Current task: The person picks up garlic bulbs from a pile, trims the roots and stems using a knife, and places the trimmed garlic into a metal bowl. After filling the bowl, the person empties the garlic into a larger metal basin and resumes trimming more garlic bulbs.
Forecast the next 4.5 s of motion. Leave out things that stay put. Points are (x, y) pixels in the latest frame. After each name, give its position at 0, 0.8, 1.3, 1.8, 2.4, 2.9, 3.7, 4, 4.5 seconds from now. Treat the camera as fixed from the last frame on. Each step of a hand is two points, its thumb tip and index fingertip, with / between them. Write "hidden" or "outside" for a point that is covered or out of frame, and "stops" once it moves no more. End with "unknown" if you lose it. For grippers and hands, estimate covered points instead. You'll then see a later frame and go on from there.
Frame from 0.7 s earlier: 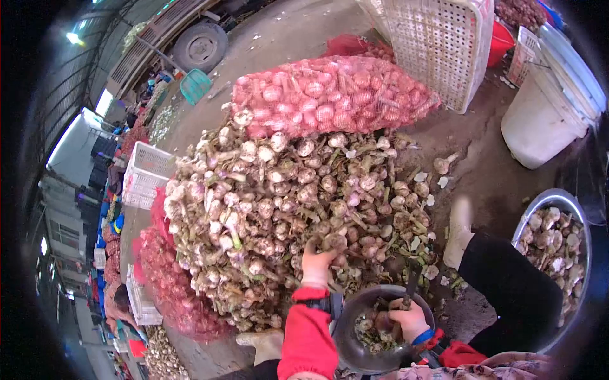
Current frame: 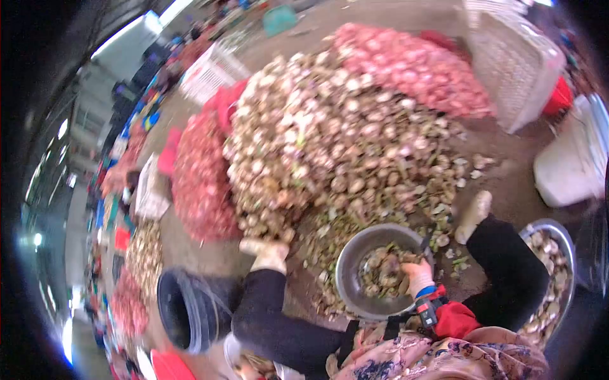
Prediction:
knife with a wide blade: (425, 245) (426, 240) (429, 236) (425, 231) (413, 242) (416, 237) (408, 234) (407, 233) (361, 259)
handful of garlic bulbs: hidden hidden (343, 138) (297, 114) (180, 281) hidden hidden hidden hidden
garlic bulb with stem: hidden hidden hidden hidden hidden hidden (295, 174) (303, 200) (327, 288)
left hand: (238, 352)/(231, 350) (354, 130)/(350, 120) (348, 139)/(343, 134) (302, 125)/(298, 125) (184, 289)/(177, 278) (200, 308)/(197, 309) (289, 181)/(288, 172) (310, 212)/(299, 206) (342, 294)/(327, 276)
right hand: (403, 266)/(405, 253) (407, 249)/(408, 246) (409, 247)/(411, 242) (404, 246)/(407, 243) (392, 263)/(394, 255) (396, 259)/(397, 252) (390, 246)/(393, 240) (386, 248)/(389, 242) (341, 286)/(337, 280)

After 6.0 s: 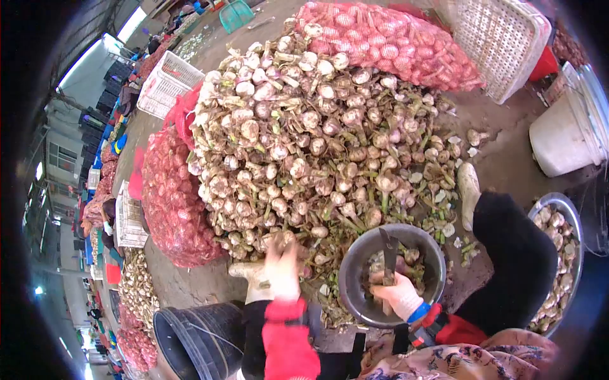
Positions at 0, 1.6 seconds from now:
knife with a wide blade: (389, 258) (429, 246)
left hand: (293, 243)/(279, 233) (358, 248)/(352, 228)
right hand: (374, 290)/(373, 280) (402, 270)/(399, 258)

